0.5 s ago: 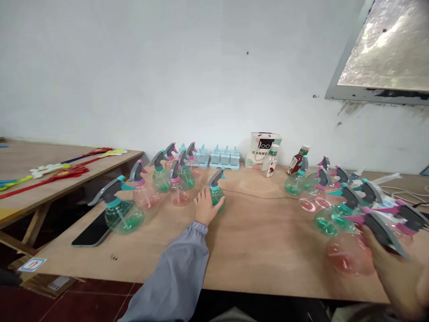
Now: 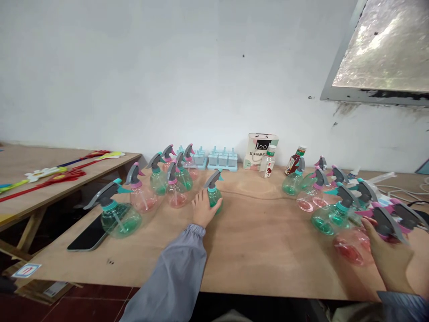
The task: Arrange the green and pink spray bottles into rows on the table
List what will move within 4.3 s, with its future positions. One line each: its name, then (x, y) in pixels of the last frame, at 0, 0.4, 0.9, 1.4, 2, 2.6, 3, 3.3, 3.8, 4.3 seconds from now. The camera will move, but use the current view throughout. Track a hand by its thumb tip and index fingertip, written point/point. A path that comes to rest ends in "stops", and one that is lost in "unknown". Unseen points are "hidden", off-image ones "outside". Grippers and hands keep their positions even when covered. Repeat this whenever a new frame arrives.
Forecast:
green spray bottle: (213, 194) (216, 197) (225, 204) (236, 218) (232, 221) (229, 224) (229, 224) (230, 220) (259, 204) (268, 189)
pink spray bottle: (176, 191) (176, 191) (176, 191) (166, 193) (197, 197) stops
left hand: (219, 197)/(207, 188) (220, 199)/(211, 188) (230, 211)/(223, 197) (181, 183)/(155, 180) (205, 195)/(195, 186) (207, 195)/(196, 187) stops

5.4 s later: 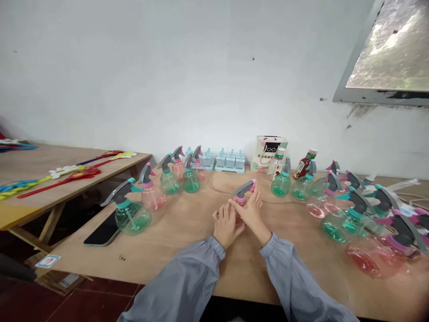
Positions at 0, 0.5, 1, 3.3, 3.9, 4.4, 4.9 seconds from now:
pink spray bottle: (238, 210) (247, 222) hidden hidden (289, 202) stops
green spray bottle: (191, 178) (190, 178) (194, 178) (219, 197) (227, 201) (241, 212) (241, 213)
left hand: (240, 220)/(232, 201) (197, 184)/(181, 176) (202, 183)/(189, 176) (224, 203)/(213, 190) (233, 210)/(221, 196) (228, 202)/(224, 187) (205, 172)/(206, 166)
right hand: (230, 197)/(251, 184) (251, 200)/(246, 191) unknown

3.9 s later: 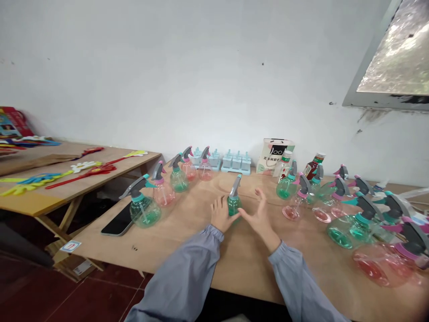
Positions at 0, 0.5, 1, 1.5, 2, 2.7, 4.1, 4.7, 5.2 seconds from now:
green spray bottle: (233, 202) (246, 213) (247, 214) (235, 232) (246, 229) (242, 235) (261, 222) (305, 228) hidden
pink spray bottle: (204, 168) (204, 168) (206, 168) (216, 192) (219, 198) stops
left hand: (238, 212)/(227, 197) (234, 203)/(231, 188) (212, 173)/(214, 167) (223, 200)/(226, 191) (224, 203)/(227, 193) stops
right hand: (243, 208)/(258, 192) (244, 201)/(252, 188) (246, 203)/(252, 191) (241, 203)/(231, 196) (256, 198)/(248, 197) (246, 203)/(241, 202) (269, 195)/(266, 193) (302, 214)/(327, 209) unknown

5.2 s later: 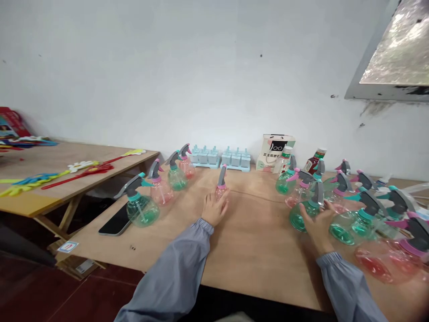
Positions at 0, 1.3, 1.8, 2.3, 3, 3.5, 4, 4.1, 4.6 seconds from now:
pink spray bottle: (221, 193) (237, 210) (237, 213) (246, 213) (249, 223) (245, 221) (245, 221) (243, 220) (241, 218)
green spray bottle: (141, 207) (142, 208) (182, 216) (211, 192) (215, 195) stops
left hand: (226, 202)/(229, 190) (141, 206)/(122, 197) (187, 218)/(176, 197) (215, 196)/(208, 183) (219, 199)/(212, 184) (219, 199)/(214, 186) stops

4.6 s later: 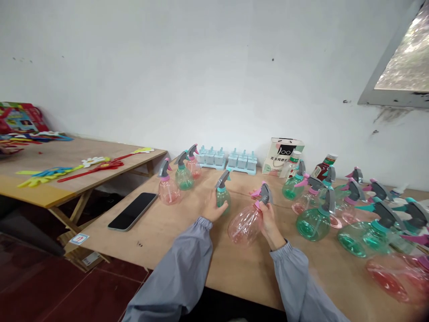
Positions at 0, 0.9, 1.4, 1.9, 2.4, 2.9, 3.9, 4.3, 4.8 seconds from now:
pink spray bottle: (247, 221) hidden hidden (337, 254) stops
green spray bottle: (223, 197) (223, 198) (223, 198) (227, 198) (237, 210) (239, 212) (243, 213) (244, 215) (255, 208)
pink spray bottle: (169, 189) (169, 189) (169, 189) (169, 189) (169, 189) (166, 186) (200, 189) stops
left hand: (225, 201)/(222, 189) (226, 202)/(222, 189) (226, 202)/(221, 188) (231, 204)/(225, 190) (236, 210)/(236, 199) (172, 183)/(147, 182) (206, 193)/(195, 184) stops

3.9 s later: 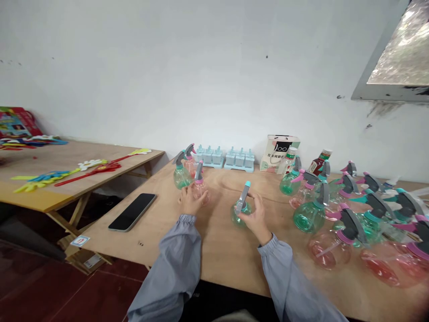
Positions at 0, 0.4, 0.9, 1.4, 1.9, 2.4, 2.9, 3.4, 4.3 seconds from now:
green spray bottle: (241, 209) (242, 211) (252, 204) (249, 205) (256, 191) (258, 187) (270, 180) stops
pink spray bottle: (198, 188) (199, 188) (199, 188) (200, 189) (202, 189) (202, 190) (203, 189) (231, 202) (247, 214)
green spray bottle: (182, 174) (182, 174) (182, 174) (182, 174) (182, 174) (182, 174) (182, 174) (182, 174) (195, 177)
left hand: (205, 192)/(194, 183) (205, 192)/(194, 183) (205, 192)/(195, 183) (206, 192)/(196, 182) (206, 194)/(198, 184) (206, 193)/(198, 183) (207, 194)/(199, 183) (236, 206)/(227, 197) (199, 186)/(183, 181)
right hand: (236, 207)/(244, 193) (239, 205)/(249, 193) (246, 203)/(263, 195) (252, 196)/(266, 185) (257, 179)/(269, 171) (256, 182)/(270, 174) (272, 176)/(279, 173) (227, 195)/(236, 179) (253, 195)/(250, 193)

